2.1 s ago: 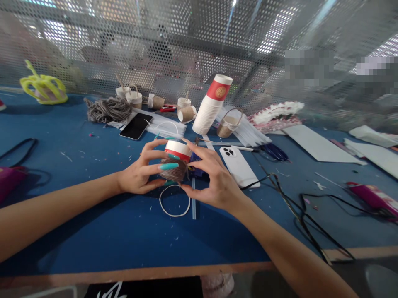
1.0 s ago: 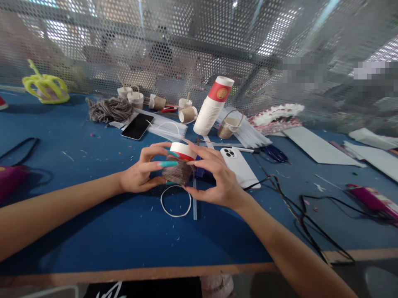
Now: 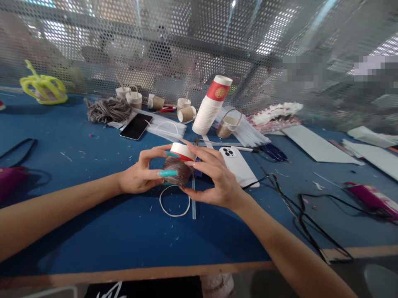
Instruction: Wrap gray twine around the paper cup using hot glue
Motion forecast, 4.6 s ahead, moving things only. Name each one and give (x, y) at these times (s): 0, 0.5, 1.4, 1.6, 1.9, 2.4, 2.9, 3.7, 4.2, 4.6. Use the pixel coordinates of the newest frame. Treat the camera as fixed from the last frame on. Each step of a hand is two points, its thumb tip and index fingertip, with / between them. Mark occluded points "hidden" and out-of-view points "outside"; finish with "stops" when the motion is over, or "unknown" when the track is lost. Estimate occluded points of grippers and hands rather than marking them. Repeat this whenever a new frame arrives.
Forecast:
left hand: (164, 179)/(169, 175) (167, 188)/(159, 150) (167, 190)/(157, 166) (166, 184)/(157, 178) (166, 194)/(166, 156) (168, 194)/(168, 145) (175, 193)/(176, 149) (179, 199)/(177, 153) (175, 195)/(167, 150) (185, 226)/(179, 168)
right hand: (183, 183)/(186, 166) (184, 188)/(195, 163) (185, 188)/(183, 184) (185, 188)/(193, 180) (181, 180)/(195, 165) (175, 178)/(194, 155) (179, 172)/(191, 155) (172, 174)/(184, 154) (174, 173)/(185, 158) (176, 172)/(189, 156)

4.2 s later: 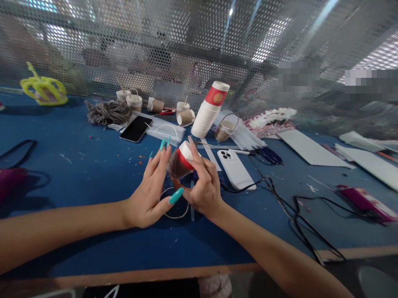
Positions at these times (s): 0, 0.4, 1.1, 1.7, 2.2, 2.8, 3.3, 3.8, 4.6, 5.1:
twine-wrapped red and white paper cup: (180, 161) (181, 161) (175, 170) (175, 170) (175, 170) (173, 171) (172, 174) (172, 173) (173, 167) (173, 168)
left hand: (175, 197)/(167, 152) (184, 227)/(178, 171) (167, 190)/(158, 159) (166, 191)/(160, 163) (166, 191)/(162, 165) (167, 193)/(156, 160) (169, 201)/(160, 166) (171, 199)/(158, 167) (173, 191)/(154, 163) (173, 195)/(152, 159)
right hand: (174, 175)/(185, 160) (175, 174)/(188, 159) (175, 189)/(185, 175) (175, 190)/(187, 173) (175, 190)/(182, 168) (176, 192)/(187, 169) (177, 192)/(181, 167) (177, 194)/(182, 170) (181, 188)/(185, 164) (181, 188)/(182, 163)

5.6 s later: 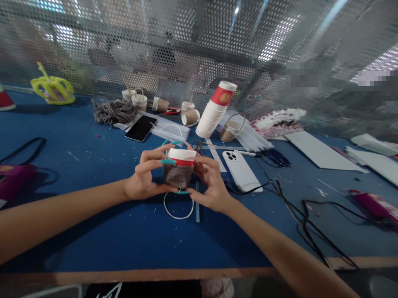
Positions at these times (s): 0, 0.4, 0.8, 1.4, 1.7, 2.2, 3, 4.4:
left hand: (178, 194)/(160, 164) (179, 192)/(167, 166) (178, 190)/(168, 159) (177, 182)/(162, 148) (177, 184)/(167, 154) (177, 185)/(165, 153) (178, 188)/(158, 156) (181, 189)/(174, 164)
right hand: (187, 188)/(195, 161) (187, 187)/(195, 165) (186, 187)/(192, 164) (186, 183)/(191, 160) (186, 183)/(190, 160) (186, 184)/(193, 160) (183, 188)/(199, 165) (184, 184)/(187, 166)

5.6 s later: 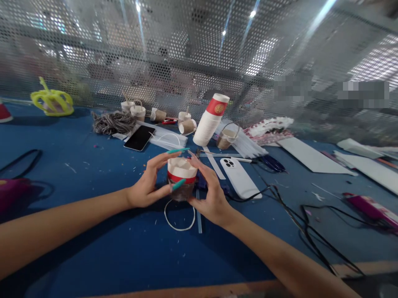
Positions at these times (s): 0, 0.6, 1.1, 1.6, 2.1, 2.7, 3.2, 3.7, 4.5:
twine-wrapped red and white paper cup: (182, 178) (182, 179) (172, 163) (168, 158) stops
blue hot glue gun: (201, 184) (201, 184) (203, 177) (219, 160) (216, 174) (213, 175) (213, 176) (214, 176) (216, 172)
left hand: (173, 189)/(169, 156) (181, 203)/(178, 154) (174, 176)/(163, 149) (172, 171)/(159, 145) (172, 171)/(162, 145) (174, 171)/(166, 147) (172, 171)/(166, 147) (177, 175)/(165, 146) (176, 172)/(162, 144)
right hand: (184, 190)/(198, 163) (181, 200)/(197, 152) (215, 193)/(210, 176) (212, 165)/(214, 168) (198, 180)/(201, 184) (199, 180)/(206, 187) (201, 180)/(210, 187) (201, 179)/(209, 188) (204, 178)/(215, 187)

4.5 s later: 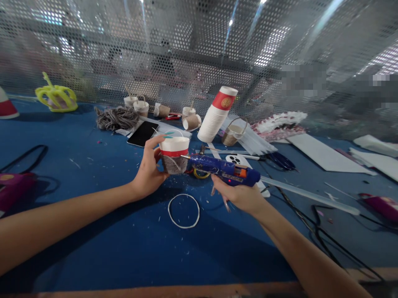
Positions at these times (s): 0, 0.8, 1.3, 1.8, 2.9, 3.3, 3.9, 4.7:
twine-wrapped red and white paper cup: (175, 156) (173, 155) (168, 154) (173, 158) (182, 167) stops
blue hot glue gun: (224, 170) (225, 168) (206, 169) (202, 171) stops
left hand: (180, 169)/(166, 140) (178, 167)/(164, 139) (173, 163)/(162, 139) (171, 166)/(171, 145) (181, 174)/(181, 152) stops
right hand: (210, 175)/(222, 185) (208, 173)/(219, 183) (200, 176)/(211, 166) (202, 195)/(206, 157) (188, 178)/(192, 145) (192, 176)/(192, 145) (195, 173)/(193, 145) (196, 175)/(194, 146)

